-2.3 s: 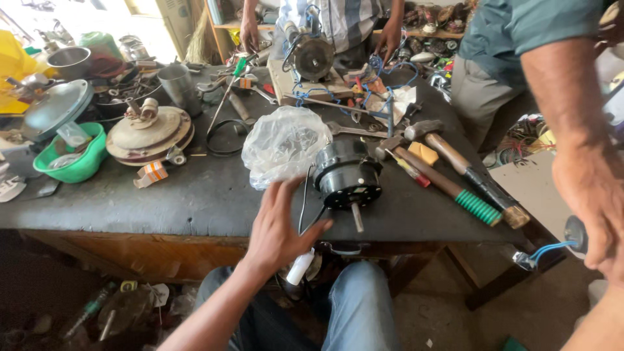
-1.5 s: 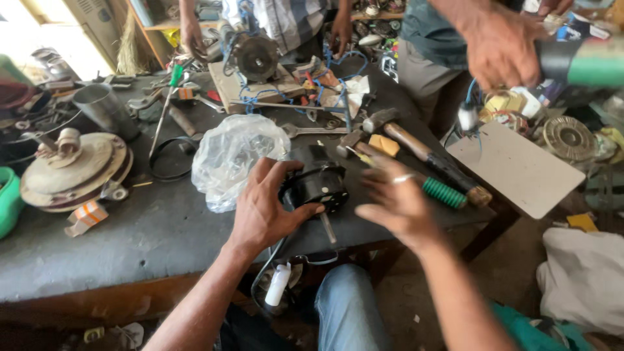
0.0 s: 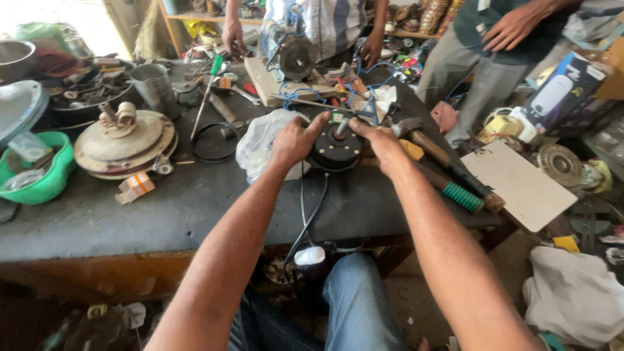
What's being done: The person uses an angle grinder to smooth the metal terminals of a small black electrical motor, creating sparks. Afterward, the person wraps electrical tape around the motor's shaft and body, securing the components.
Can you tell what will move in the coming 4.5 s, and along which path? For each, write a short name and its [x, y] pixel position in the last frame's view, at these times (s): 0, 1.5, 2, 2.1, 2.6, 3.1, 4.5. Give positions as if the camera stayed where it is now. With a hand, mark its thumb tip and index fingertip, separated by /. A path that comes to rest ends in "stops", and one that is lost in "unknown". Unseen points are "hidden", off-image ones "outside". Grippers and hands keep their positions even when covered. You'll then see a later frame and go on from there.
black electric motor: [337, 144] [352, 172] [358, 171] stops
black plastic mounting ring with tabs: [337, 142] [360, 196] [177, 71] [185, 76] [219, 96] [244, 112] [244, 112]
black rubber ring: [215, 142] [215, 142] [215, 142] [215, 142] [215, 142] [224, 141] [251, 118]
left hand: [326, 120]/[306, 133] [368, 211]/[349, 194] [197, 66]/[190, 77] [215, 37]/outside [160, 8]/[177, 6] [227, 169]/[222, 158] [253, 155]/[251, 141]
right hand: [353, 125]/[351, 134] [382, 212]/[391, 203] [432, 207]/[432, 206] [428, 211]/[428, 208] [432, 211]/[431, 209] [379, 236]/[389, 220] [407, 211]/[410, 203]

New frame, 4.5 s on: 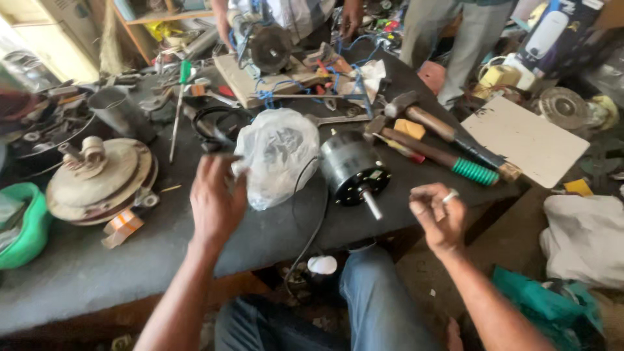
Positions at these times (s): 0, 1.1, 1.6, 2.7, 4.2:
black electric motor: [354, 168] [347, 159] [351, 156] [346, 146] hidden
white wired capacitor: [322, 264] [322, 264] [322, 264] [257, 69] [274, 100]
left hand: [243, 174]/[238, 160] [362, 202]/[315, 148] [327, 211]/[318, 158] [255, 85]/[269, 83] [77, 110]/[72, 114]
right hand: [415, 203]/[416, 193] [406, 154]/[412, 158] [392, 169]/[402, 159] [385, 165]/[397, 158] unknown

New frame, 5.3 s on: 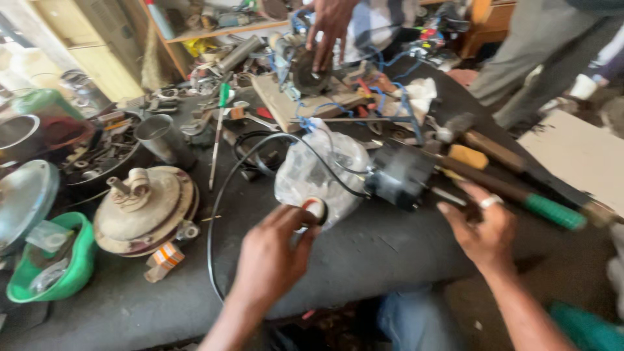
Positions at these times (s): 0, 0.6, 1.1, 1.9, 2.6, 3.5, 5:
black electric motor: [400, 177] [400, 177] [400, 177] [400, 177] [397, 180] [412, 224] [421, 224]
black rubber ring: [273, 156] [273, 156] [273, 156] [254, 149] [227, 140] [425, 201] [418, 244]
roll of black electrical tape: [313, 211] [368, 227] [355, 230] [334, 241] stops
left hand: [309, 230]/[306, 220] [376, 266]/[373, 252] [371, 264]/[374, 251] [308, 235]/[299, 223] [214, 123]/[209, 117] [393, 167]/[381, 170] [396, 257]/[390, 241]
right hand: [443, 206]/[458, 186] [422, 259]/[425, 237] [392, 258]/[396, 227] [431, 243]/[437, 227] [449, 201]/[455, 196] [500, 176]/[477, 167] [453, 252]/[464, 233]

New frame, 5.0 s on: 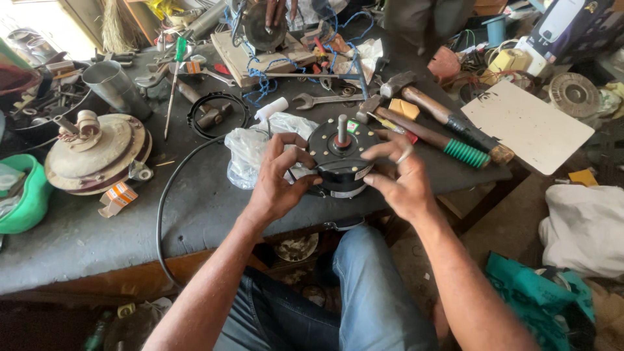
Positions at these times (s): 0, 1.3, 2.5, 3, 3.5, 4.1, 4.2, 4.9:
left hand: [317, 182]/[308, 165] [321, 188]/[321, 176] [300, 133]/[306, 137] [308, 130]/[306, 135] [314, 132]/[320, 134] [302, 159]/[307, 144] [302, 160]/[307, 144] [323, 181]/[307, 146]
right hand: [367, 179]/[373, 160] [370, 175]/[371, 169] [373, 135]/[368, 132] [371, 133]/[373, 136] [363, 135]/[361, 131] [367, 153]/[361, 147] [370, 157]/[364, 147] [367, 174]/[371, 143]

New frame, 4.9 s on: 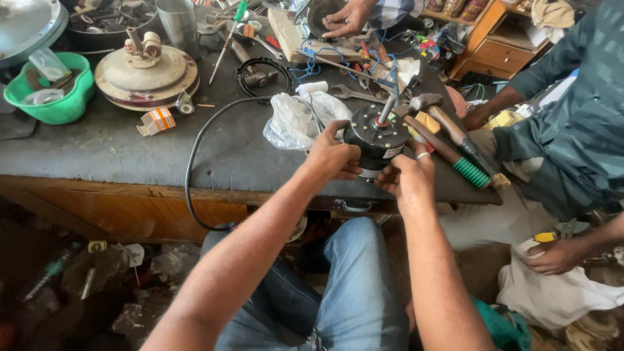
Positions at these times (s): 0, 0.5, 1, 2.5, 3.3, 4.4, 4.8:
black electric motor: [374, 140] [372, 139] [375, 136] [368, 143] [357, 174] [359, 184] [361, 183]
black rubber ring: [371, 157] [370, 155] [372, 155] [365, 156] [358, 170] [358, 187] [360, 188]
left hand: [357, 154]/[348, 125] [343, 137]/[343, 134] [342, 135]/[341, 130] [385, 130]/[364, 102] [364, 187]/[350, 132] [365, 199]/[366, 150] [363, 200]/[366, 152]
right hand: [395, 159]/[403, 137] [400, 150]/[398, 145] [402, 147]/[403, 130] [407, 151]/[407, 130] [375, 196]/[394, 167] [373, 198]/[388, 175] [374, 196]/[387, 170]

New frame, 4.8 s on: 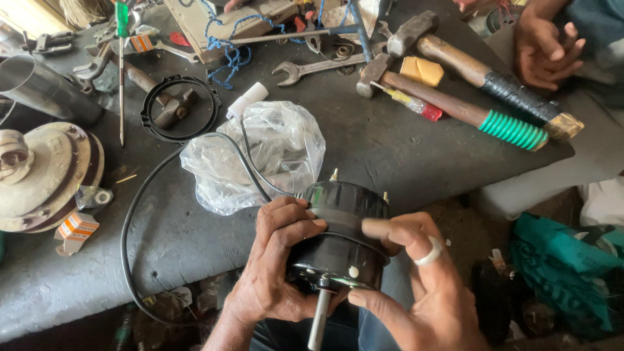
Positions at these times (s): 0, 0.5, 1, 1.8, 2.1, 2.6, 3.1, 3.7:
black electric motor: [340, 237] [341, 234] [336, 215] [369, 178] [365, 147] [339, 150] [338, 150] [385, 154]
black rubber ring: [343, 235] [341, 232] [334, 198] [353, 158] [345, 164] [342, 176] [341, 177] [386, 179]
left hand: [344, 290]/[319, 221] [339, 286]/[323, 216] [345, 275]/[273, 204] [339, 241]/[289, 161] [284, 164]/[299, 137] [278, 158]/[288, 155] [282, 154]/[296, 154] [232, 105]/[242, 111]
right hand: [355, 300]/[367, 236] [352, 296]/[355, 233] [367, 255]/[374, 199] [411, 187]/[401, 145] [399, 129]/[387, 113] [356, 127]/[346, 106] [359, 126]/[353, 99] [451, 137]/[440, 128]

